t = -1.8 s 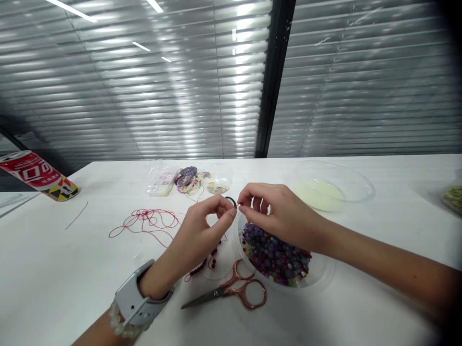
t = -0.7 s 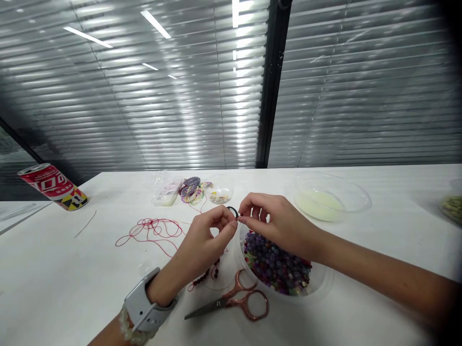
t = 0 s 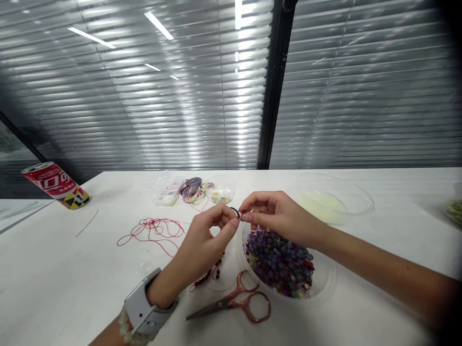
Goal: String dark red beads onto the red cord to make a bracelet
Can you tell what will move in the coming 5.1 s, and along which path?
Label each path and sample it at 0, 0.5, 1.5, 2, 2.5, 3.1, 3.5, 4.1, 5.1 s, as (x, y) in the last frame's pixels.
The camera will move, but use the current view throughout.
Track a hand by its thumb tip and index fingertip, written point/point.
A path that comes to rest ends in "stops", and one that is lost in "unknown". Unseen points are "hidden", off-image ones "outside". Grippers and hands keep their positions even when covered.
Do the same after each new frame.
right hand: (239, 219)/(239, 216) (311, 153)/(304, 162) (239, 216)/(235, 217) (240, 216)/(234, 214) (241, 216)/(234, 213) (240, 218)/(233, 217) (241, 215)/(234, 212) (241, 217)/(232, 213) (241, 221)/(231, 217)

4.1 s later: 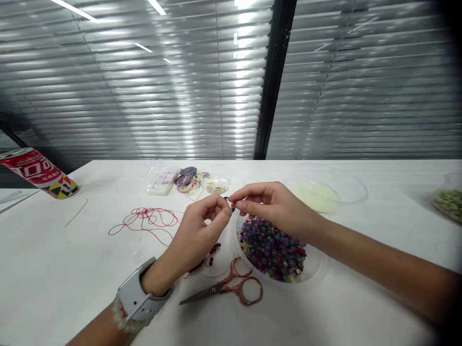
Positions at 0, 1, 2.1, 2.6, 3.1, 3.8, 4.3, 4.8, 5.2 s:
red cord strung with dark red beads: (204, 260) (205, 261) (205, 259) (205, 259) (205, 259) (205, 254) (207, 254) (205, 255) (206, 250)
left hand: (231, 207)/(227, 220) (232, 207)/(229, 220) (232, 205)/(234, 214) (233, 205)/(235, 212) (233, 206)/(235, 212) (239, 210)/(238, 222) (238, 210)/(236, 220) (237, 206)/(240, 206) (233, 200)/(232, 205)
right hand: (235, 205)/(226, 201) (235, 209)/(225, 205) (236, 204)/(225, 198) (235, 203)/(225, 197) (236, 204)/(225, 200) (243, 209)/(231, 217) (241, 210)/(233, 216) (242, 198)/(242, 204) (247, 219)/(244, 222)

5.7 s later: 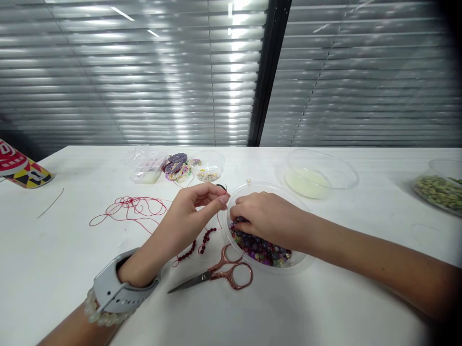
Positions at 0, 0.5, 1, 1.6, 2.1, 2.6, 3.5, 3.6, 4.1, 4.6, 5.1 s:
dark red bead: hidden hidden hidden hidden hidden hidden (227, 183) (228, 183) (227, 184) (223, 192) (223, 193)
left hand: (231, 197)/(231, 204) (233, 201)/(233, 205) (234, 200)/(232, 205) (234, 201)/(232, 203) (234, 203)/(232, 204) (228, 194)/(228, 206) (222, 193)/(218, 211) (220, 192)/(215, 209) (220, 191)/(217, 209) (222, 196)/(216, 212) (223, 202)/(220, 215)
right hand: (238, 221)/(242, 227) (237, 225)/(245, 231) (242, 228)/(248, 230) (240, 228)/(242, 236) (245, 232)/(246, 234) (242, 191)/(248, 200) (228, 184)/(224, 188) (228, 183)/(224, 188) (227, 183)/(224, 189) (222, 196)/(222, 198) (222, 198)/(224, 201)

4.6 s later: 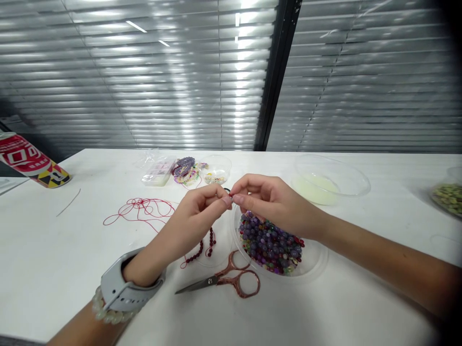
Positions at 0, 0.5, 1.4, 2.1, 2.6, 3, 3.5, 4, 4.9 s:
dark red bead: (232, 195) (232, 196) (235, 196) (235, 202) (235, 206) (234, 207) (234, 206) (234, 203) (237, 203)
left hand: (231, 200)/(225, 215) (232, 205)/(228, 218) (232, 201)/(230, 214) (227, 209)/(227, 222) (225, 215)/(224, 226) (224, 213)/(218, 224) (224, 209)/(219, 223) (231, 203)/(223, 221) (235, 203)/(242, 210)
right hand: (232, 199)/(231, 202) (232, 201)/(233, 204) (237, 198)/(233, 199) (240, 207)/(237, 207) (241, 211)/(237, 210) (241, 210)/(235, 211) (242, 207)/(233, 208) (237, 202)/(237, 209) (245, 202)/(242, 208)

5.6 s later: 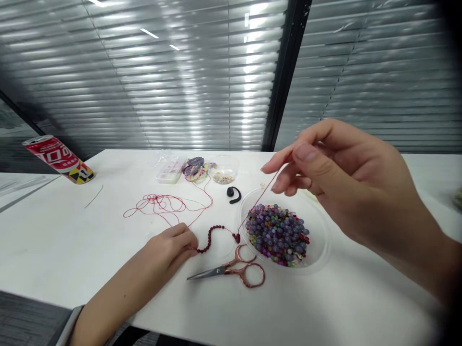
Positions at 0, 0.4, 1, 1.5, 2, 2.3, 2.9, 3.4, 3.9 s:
red cord strung with dark red beads: (212, 232) (203, 240) (204, 225) (222, 224) (225, 214) (217, 210) (215, 202) (214, 190) (230, 204)
left hand: (197, 246)/(198, 258) (169, 212)/(166, 214) (196, 176)/(190, 181) (227, 182)/(223, 189) (224, 188)/(222, 195) (224, 188)/(220, 195) (215, 169)/(208, 178) (204, 168)/(197, 174) (220, 180)/(209, 187)
right hand: (291, 148)/(290, 165) (310, 129)/(305, 146) (283, 136)/(283, 151) (205, 93)/(223, 113) (179, 72)/(193, 91) (178, 80)/(192, 99) (212, 186)/(225, 173) (224, 189)/(224, 187) (222, 226)/(220, 227)

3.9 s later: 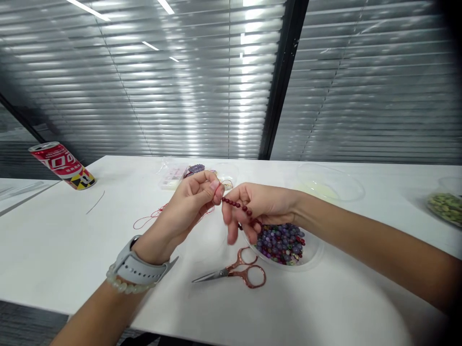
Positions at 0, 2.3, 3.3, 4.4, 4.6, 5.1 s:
red cord strung with dark red beads: (237, 206) (236, 297) (222, 228) (202, 209) (192, 202) (194, 206)
left hand: (227, 185)/(217, 191) (206, 237)/(191, 240) (224, 196)/(221, 203) (205, 185)/(199, 191) (195, 179)/(189, 185) (203, 187)/(196, 191)
right hand: (231, 225)/(229, 227) (211, 298)/(216, 317) (231, 200)/(228, 200) (261, 173)/(259, 166) (273, 152)/(272, 153) (276, 109)/(277, 112)

